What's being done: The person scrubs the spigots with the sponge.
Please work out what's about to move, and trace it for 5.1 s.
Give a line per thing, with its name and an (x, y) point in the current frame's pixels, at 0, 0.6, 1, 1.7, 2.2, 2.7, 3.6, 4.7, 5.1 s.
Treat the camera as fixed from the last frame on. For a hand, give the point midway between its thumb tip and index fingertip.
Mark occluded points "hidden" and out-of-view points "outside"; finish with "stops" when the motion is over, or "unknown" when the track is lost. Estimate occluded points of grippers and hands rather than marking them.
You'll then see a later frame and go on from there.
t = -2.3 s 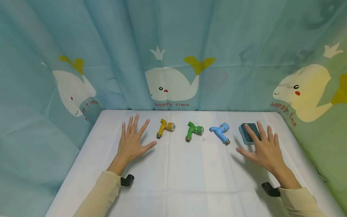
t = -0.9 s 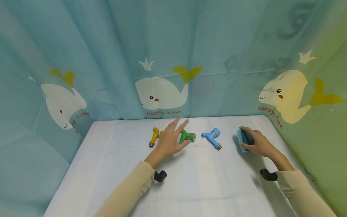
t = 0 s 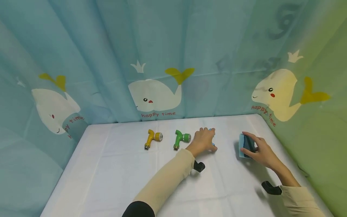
blue sponge: (246, 146) (222, 145) (195, 148) (192, 151) (189, 146) (193, 141) (185, 139) (188, 148) (188, 149)
blue spigot: (212, 137) (186, 136) (184, 138) (179, 139) (177, 137) (178, 139) (175, 143) (175, 140) (174, 140)
left hand: (216, 139) (186, 135) (183, 137) (178, 137) (175, 137) (177, 138) (176, 140) (173, 138) (170, 139)
right hand: (243, 142) (223, 139) (194, 147) (189, 150) (188, 145) (188, 143) (182, 146) (184, 147) (185, 145)

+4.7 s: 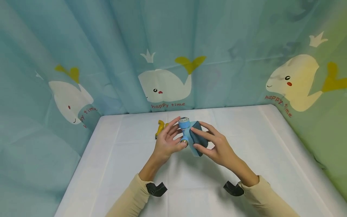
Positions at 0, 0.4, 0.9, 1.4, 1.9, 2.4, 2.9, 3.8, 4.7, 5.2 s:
blue sponge: (198, 139) (198, 140) (198, 138) (193, 138) (200, 127) (195, 132) (204, 131) (202, 137) (198, 149) (203, 141)
blue spigot: (185, 131) (184, 130) (182, 128) (181, 127) (186, 133) (186, 142) (187, 144) (188, 145) (182, 140) (177, 138)
left hand: (183, 129) (181, 129) (178, 126) (178, 126) (183, 133) (187, 138) (190, 147) (187, 147) (176, 138) (167, 131)
right hand: (194, 138) (195, 136) (194, 136) (191, 136) (195, 128) (192, 132) (197, 129) (199, 130) (193, 141) (199, 135)

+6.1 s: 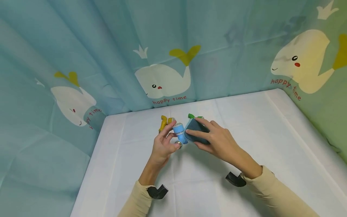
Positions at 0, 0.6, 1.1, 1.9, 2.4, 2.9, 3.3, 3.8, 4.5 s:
blue sponge: (197, 131) (197, 147) (195, 147) (202, 136) (195, 131) (199, 134) (195, 133) (193, 137) (206, 133)
left hand: (178, 133) (187, 141) (189, 142) (185, 139) (175, 132) (169, 126) (170, 127) (176, 134) (179, 141)
right hand: (190, 140) (192, 142) (191, 142) (197, 137) (193, 131) (193, 134) (189, 135) (189, 137) (205, 130)

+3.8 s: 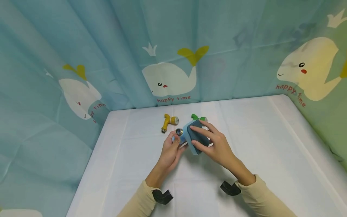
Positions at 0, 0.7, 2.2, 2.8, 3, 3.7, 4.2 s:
blue sponge: (196, 137) (209, 133) (195, 142) (194, 141) (198, 134) (203, 142) (202, 147)
blue spigot: (181, 136) (182, 137) (184, 153) (184, 153) (184, 150) (182, 159) (183, 161)
left hand: (180, 132) (182, 140) (184, 144) (183, 143) (183, 145) (181, 155) (182, 158)
right hand: (193, 136) (208, 130) (192, 146) (192, 145) (193, 140) (199, 136) (199, 139)

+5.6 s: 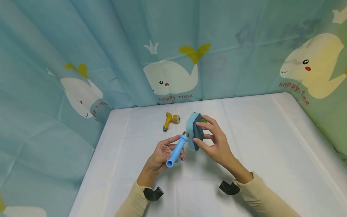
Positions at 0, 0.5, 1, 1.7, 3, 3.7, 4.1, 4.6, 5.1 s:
blue sponge: (195, 131) (199, 142) (198, 134) (195, 140) (198, 137) (198, 140) (205, 133) (209, 134) (211, 135)
blue spigot: (177, 150) (181, 156) (181, 141) (181, 132) (180, 132) (179, 130) (180, 132) (177, 134) (177, 137)
left hand: (176, 145) (179, 152) (179, 140) (179, 132) (181, 130) (180, 128) (175, 128) (172, 128) (166, 125)
right hand: (196, 132) (200, 131) (196, 131) (192, 141) (192, 140) (194, 139) (200, 133) (206, 133) (207, 134)

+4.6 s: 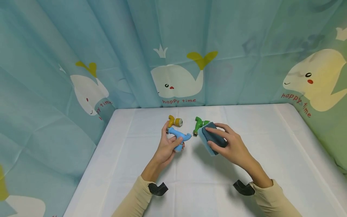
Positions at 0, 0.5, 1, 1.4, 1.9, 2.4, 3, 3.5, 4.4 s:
blue sponge: (212, 139) (214, 140) (214, 141) (216, 140) (199, 142) (195, 143) (202, 141) (201, 137) (203, 130)
blue spigot: (179, 137) (180, 139) (180, 140) (185, 142) (182, 141) (183, 140) (184, 136) (184, 135) (184, 147)
left hand: (175, 130) (170, 127) (171, 129) (174, 134) (186, 136) (185, 141) (183, 139) (182, 140) (181, 144)
right hand: (209, 137) (210, 138) (210, 139) (212, 139) (194, 143) (192, 143) (196, 142) (195, 142) (199, 139)

